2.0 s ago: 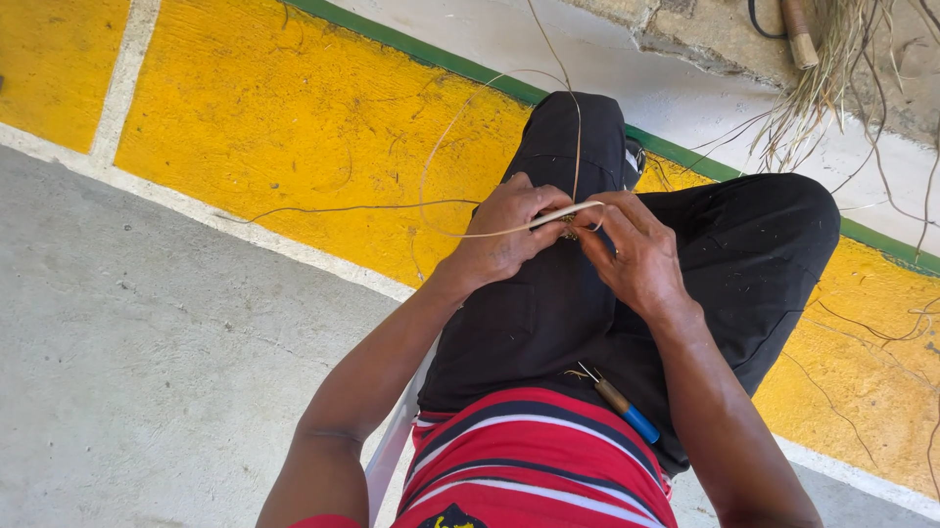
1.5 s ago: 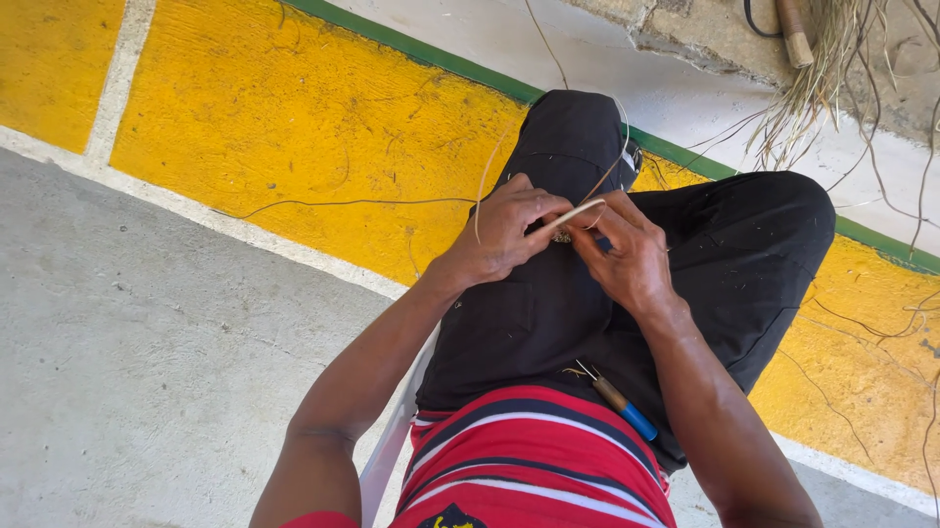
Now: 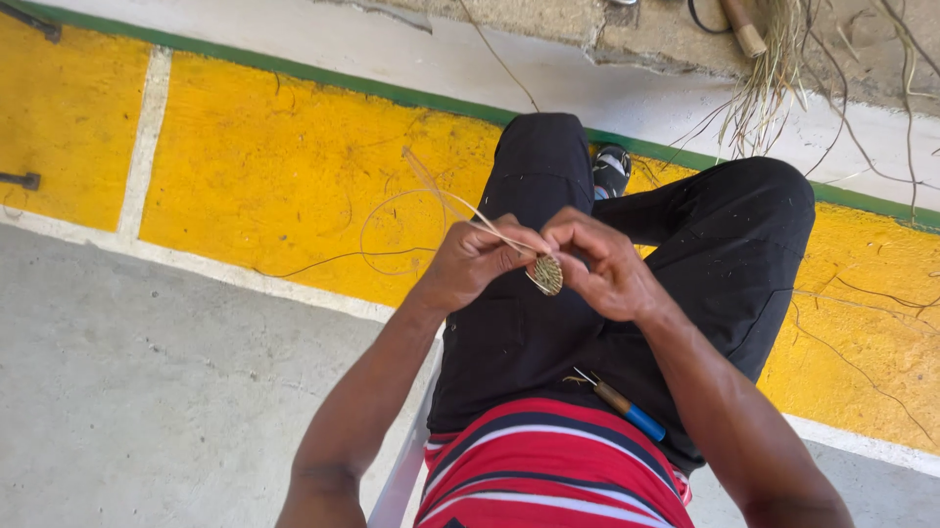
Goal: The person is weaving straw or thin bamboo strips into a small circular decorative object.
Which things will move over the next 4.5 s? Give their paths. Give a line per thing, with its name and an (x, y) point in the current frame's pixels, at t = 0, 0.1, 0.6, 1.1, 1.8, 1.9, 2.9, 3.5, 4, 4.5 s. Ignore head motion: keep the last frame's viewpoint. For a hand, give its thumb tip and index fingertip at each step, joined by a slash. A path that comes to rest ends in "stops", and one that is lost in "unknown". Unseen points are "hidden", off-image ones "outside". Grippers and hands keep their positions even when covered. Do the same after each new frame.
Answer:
small round woven straw disc with trailing strands: (546, 274) (507, 295) (528, 271) (501, 265) (505, 229) (507, 229) (521, 235) (524, 236) (524, 236) (541, 227)
left hand: (528, 257)/(542, 250) (516, 264)/(531, 262) (516, 248)/(529, 241) (480, 238)/(490, 229) (492, 228)/(496, 217) (495, 228)/(499, 216) (507, 241)/(522, 230) (512, 244)/(528, 230) (509, 251)/(530, 238) (531, 218)/(528, 206)
right hand: (553, 257)/(548, 251) (572, 217)/(572, 216) (538, 253)/(535, 243) (617, 135)/(624, 115) (517, 234)/(520, 225) (518, 234)/(522, 225) (503, 171)/(500, 175) (516, 216)/(508, 203) outside (802, 1)/outside

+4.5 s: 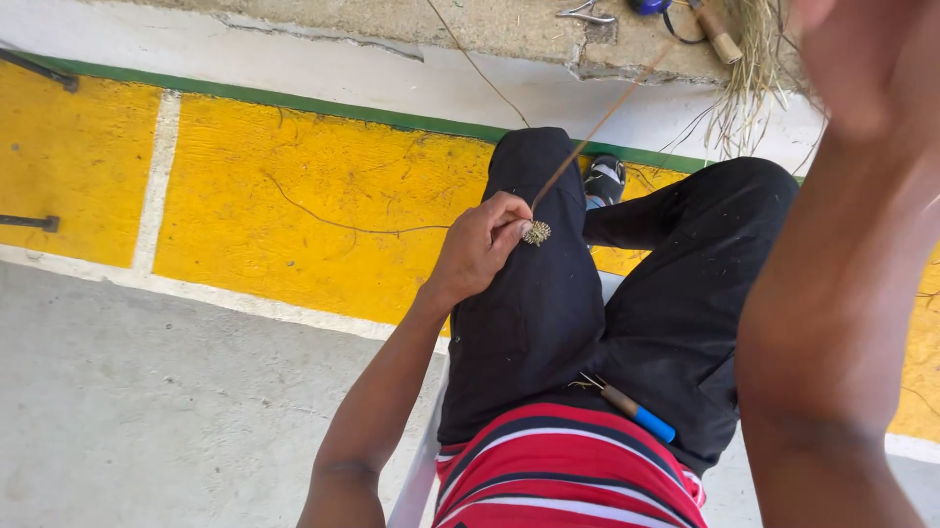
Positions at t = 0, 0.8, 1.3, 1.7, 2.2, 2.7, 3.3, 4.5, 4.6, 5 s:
small round woven straw disc with trailing strands: (536, 232) (543, 243) (546, 245) (547, 246) (544, 248) (561, 271) (506, 215) (496, 226) (498, 226) (505, 229)
left hand: (526, 223)/(523, 212) (532, 202)/(534, 219) (545, 252)/(537, 236) (547, 253)/(540, 236) (538, 253)/(543, 227) (542, 273)/(547, 244) (497, 230)/(504, 208) (487, 234)/(491, 225) (485, 231)/(489, 223) (500, 231)/(504, 224)
right hand: (754, 8)/outside (820, 291)/(776, 289) (565, 238)/(565, 230) (563, 242)/(562, 232) (553, 246)/(551, 235) (562, 258)/(553, 250) (536, 210)/(536, 194) (511, 231)/(510, 219) (510, 232)/(511, 219) (511, 203)/(508, 192)

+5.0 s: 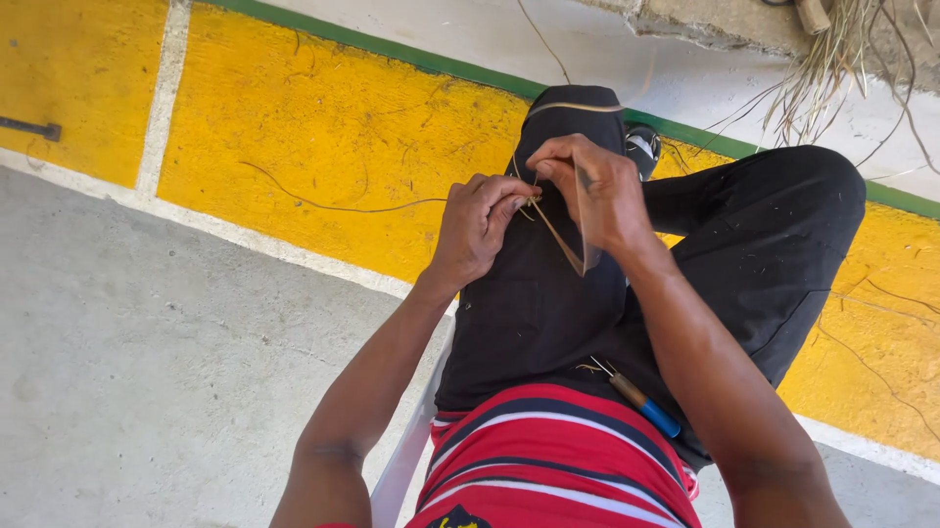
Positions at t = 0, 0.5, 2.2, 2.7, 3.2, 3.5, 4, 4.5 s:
small round woven straw disc with trailing strands: (530, 197) (535, 196) (541, 206) (560, 208) (565, 212) (571, 214) (567, 213) (564, 217)
left hand: (524, 198)/(530, 192) (523, 206)/(537, 192) (531, 206)/(537, 184) (547, 194)/(552, 189) (557, 193)/(556, 198) (561, 203)/(567, 201) (561, 216)/(566, 200) (563, 218)/(567, 202)
right hand: (541, 169)/(539, 156) (566, 182)/(552, 166) unknown

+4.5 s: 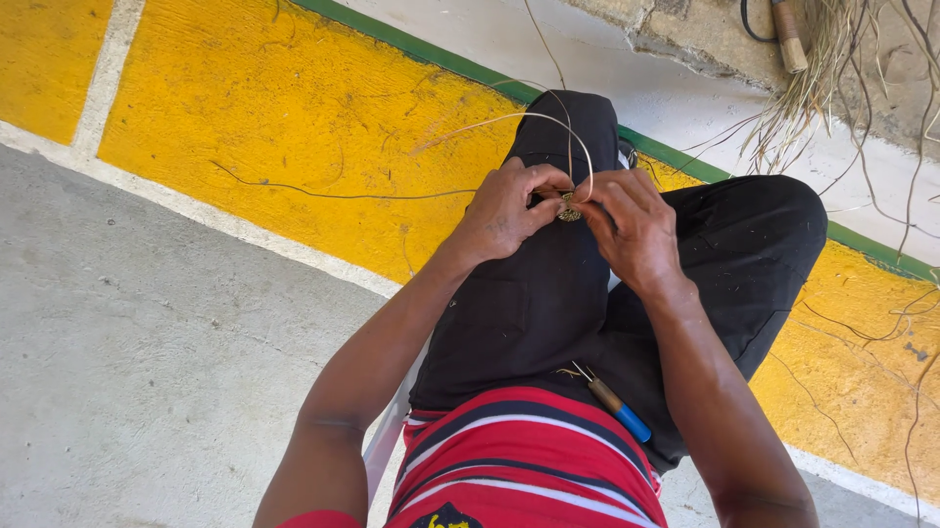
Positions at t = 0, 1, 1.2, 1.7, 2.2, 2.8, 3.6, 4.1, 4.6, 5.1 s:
small round woven straw disc with trailing strands: (568, 208) (568, 217) (528, 187) (519, 195) (532, 198) (537, 203) (534, 209) (543, 199) (542, 199) (548, 214)
left hand: (566, 210)/(570, 194) (549, 214)/(563, 186) (517, 191)/(531, 161) (511, 197)/(518, 187) (524, 199)/(534, 192) (530, 207)/(545, 196) (530, 213)/(545, 204) (528, 213)/(547, 206) (533, 194)/(536, 184) (547, 194)/(547, 195)
right hand: (577, 203)/(583, 193) (629, 131)/(629, 128) (654, 100)/(664, 84) (533, 200)/(536, 189) (548, 167)/(548, 159) (567, 183)/(560, 163) (550, 173)/(540, 175) outside unknown

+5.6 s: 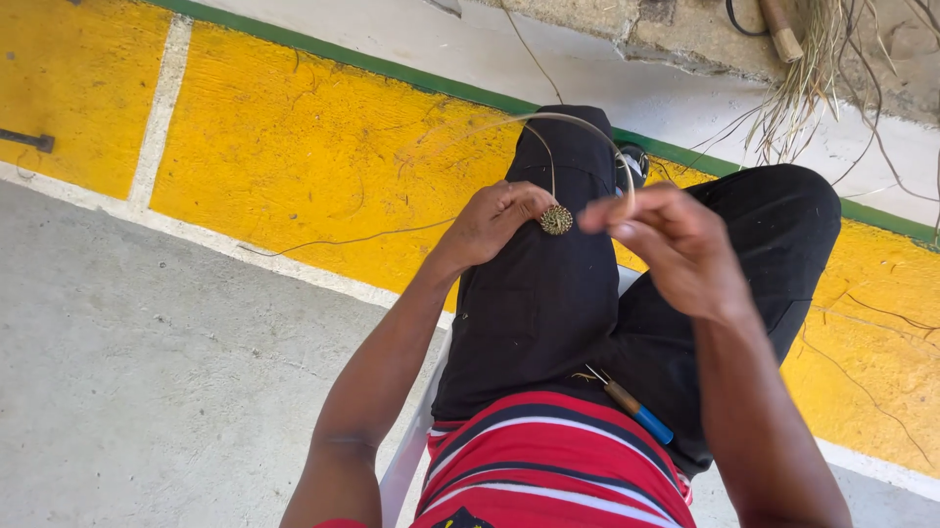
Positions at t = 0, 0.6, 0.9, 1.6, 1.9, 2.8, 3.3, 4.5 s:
small round woven straw disc with trailing strands: (555, 220) (556, 221) (558, 224) (571, 231) (548, 238) (520, 219) (519, 217) (514, 209)
left hand: (544, 198)/(553, 206) (558, 228)/(553, 216) (560, 227)/(560, 210) (543, 218)/(560, 206) (522, 234)/(539, 220) (490, 222)/(482, 206) (502, 209)/(472, 207) (503, 209)/(507, 201)
right hand: (621, 230)/(621, 222) (572, 213)/(578, 204) (564, 224)/(567, 210) (569, 215)/(559, 209) (639, 98)/(644, 84) (536, 222)/(533, 212) (537, 218)/(531, 208) (527, 209)/(533, 168)

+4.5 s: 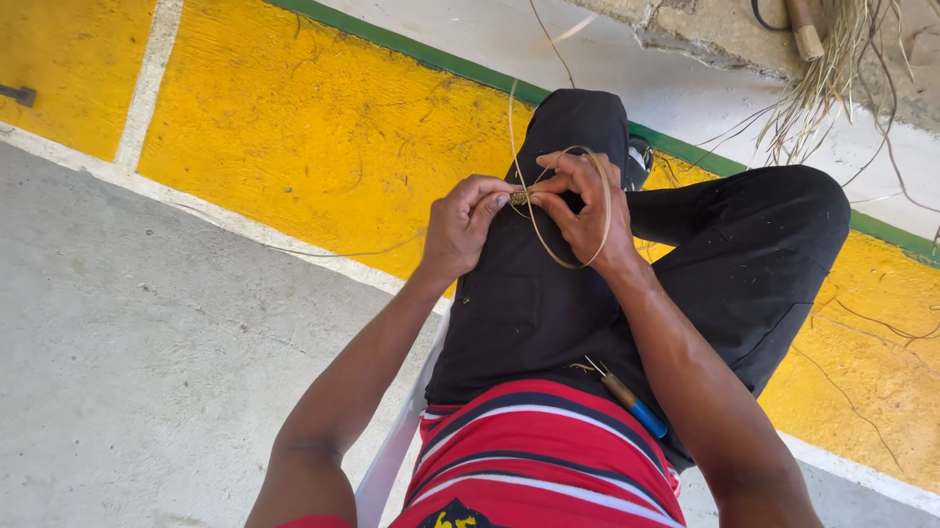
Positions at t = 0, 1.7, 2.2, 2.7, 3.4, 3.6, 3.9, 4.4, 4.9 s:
small round woven straw disc with trailing strands: (520, 197) (584, 237) (594, 328) (533, 191) (562, 202) (560, 205) (558, 209) (555, 208) (555, 180)
left hand: (508, 195)/(513, 188) (581, 223)/(597, 217) (595, 302)/(615, 310) (531, 175)/(538, 174) (556, 184)/(566, 182) (555, 185)/(567, 184) (557, 192)/(568, 190) (554, 193)/(563, 186) (554, 169)/(548, 169)
right hand: (533, 197)/(543, 156) (602, 170)/(603, 173) unknown

